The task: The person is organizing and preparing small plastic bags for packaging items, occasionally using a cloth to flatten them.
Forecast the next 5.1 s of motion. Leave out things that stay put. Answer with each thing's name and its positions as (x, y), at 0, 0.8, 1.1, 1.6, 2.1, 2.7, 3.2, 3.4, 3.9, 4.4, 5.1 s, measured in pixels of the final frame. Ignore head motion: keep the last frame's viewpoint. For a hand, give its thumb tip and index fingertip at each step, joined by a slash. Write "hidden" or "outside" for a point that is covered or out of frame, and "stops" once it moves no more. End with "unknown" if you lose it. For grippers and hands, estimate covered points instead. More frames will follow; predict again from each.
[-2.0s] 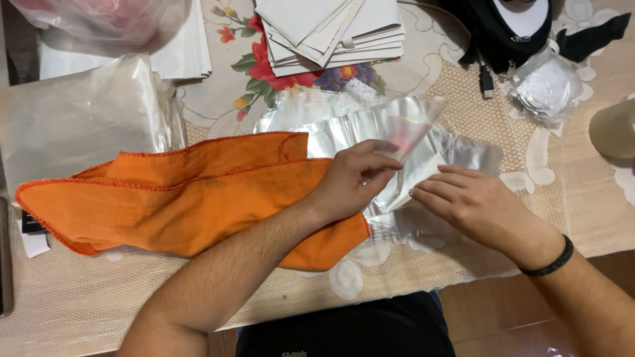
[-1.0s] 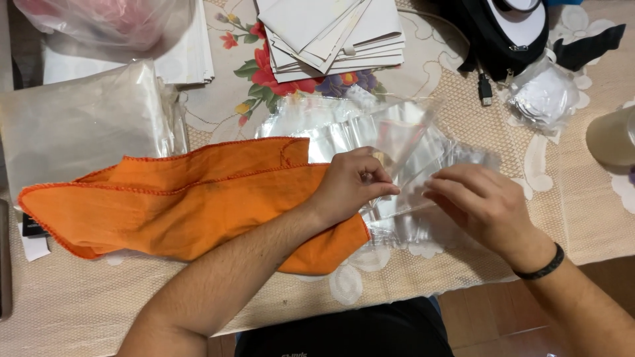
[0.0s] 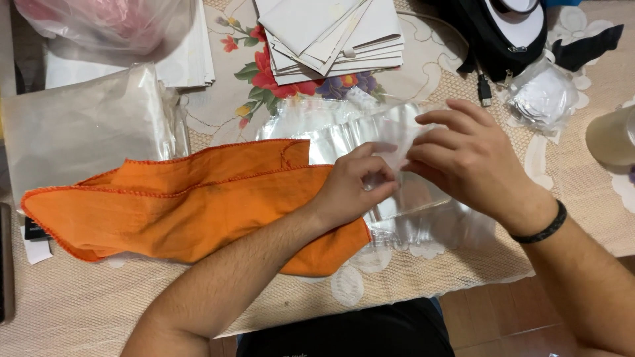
left hand: (400, 187)/(391, 185) (409, 200)/(402, 182) (398, 182)/(399, 181) (398, 189)/(392, 187) (403, 190)/(395, 185) (387, 182)/(401, 150) (383, 177)/(405, 169) (383, 179)/(405, 176) (399, 186)/(400, 187) (393, 177)/(391, 141) (394, 185)/(398, 184)
right hand: (403, 164)/(415, 155) (425, 179)/(422, 167) (415, 163)/(416, 152) (419, 190)/(412, 159) (419, 172)/(413, 165) (408, 154)/(416, 150) (434, 216)/(418, 195) (436, 204)/(433, 195) (417, 172)/(422, 168) (432, 194)/(440, 180) (418, 172)/(423, 166)

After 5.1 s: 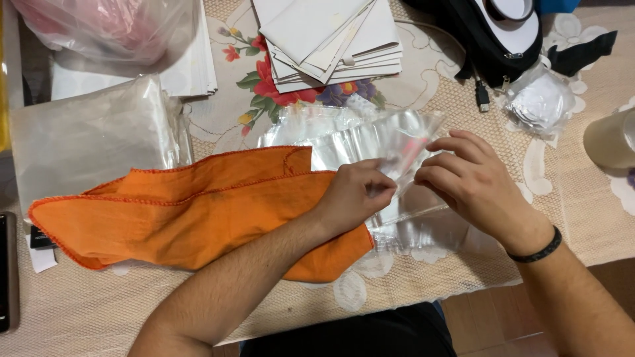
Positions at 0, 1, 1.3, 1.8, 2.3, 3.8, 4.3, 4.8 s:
left hand: (393, 192)/(397, 190) (387, 182)/(408, 175) (399, 192)/(401, 187) (392, 183)/(389, 169) (399, 192)/(401, 188) (395, 181)/(392, 181) (388, 181)/(403, 181) (401, 192)/(402, 189)
right hand: (416, 179)/(422, 173) (435, 188)/(438, 180) (424, 171)/(422, 166) (438, 184)/(441, 177) (417, 154)/(423, 148) (423, 219)/(412, 194) (426, 217)/(408, 190) (416, 200)/(422, 191)

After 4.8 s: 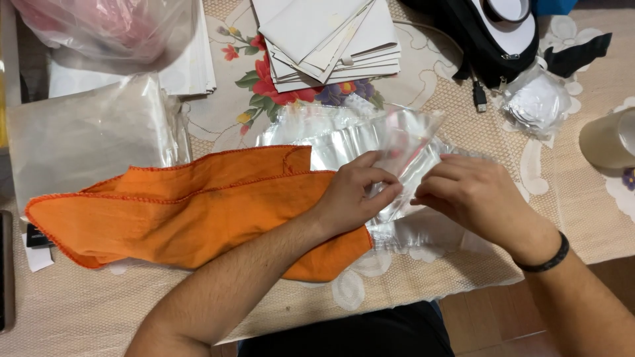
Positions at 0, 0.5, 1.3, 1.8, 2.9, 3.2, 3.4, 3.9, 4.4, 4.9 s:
left hand: (399, 192)/(399, 189) (395, 187)/(386, 191) (408, 203)/(400, 188) (395, 189)/(384, 193) (395, 192)/(390, 196) (392, 181)/(402, 142) (399, 192)/(403, 183) (396, 195)/(391, 196) (398, 194)/(383, 192) (382, 172)/(384, 141)
right hand: (413, 200)/(420, 191) (409, 204)/(413, 190) (415, 184)/(416, 175) (419, 176)/(429, 165) (425, 195)/(431, 175) (436, 212)/(421, 204) (424, 201)/(424, 190) (423, 175)/(430, 143) (413, 178)/(417, 154) (412, 156)/(409, 151)

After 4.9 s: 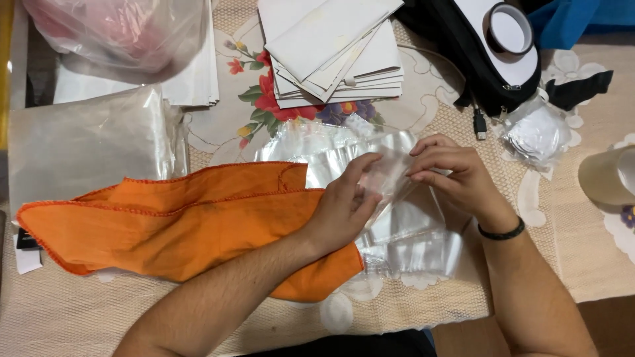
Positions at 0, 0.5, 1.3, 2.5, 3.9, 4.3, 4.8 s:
bunch of small clear plastic bags: (390, 180) (391, 179) (391, 179) (395, 186) (401, 189) (398, 188) (397, 185)
left hand: (378, 193)/(381, 162) (385, 201)/(379, 204) (384, 199)/(390, 193) (397, 216)/(394, 194) (399, 226)/(397, 200) (380, 203)/(395, 168) (375, 195)/(397, 190)
right hand: (409, 178)/(406, 173) (414, 205)/(418, 186) (411, 208)/(406, 199) (402, 186)/(402, 178) (418, 203)/(418, 198) (415, 174)/(415, 158) (424, 215)/(421, 205)

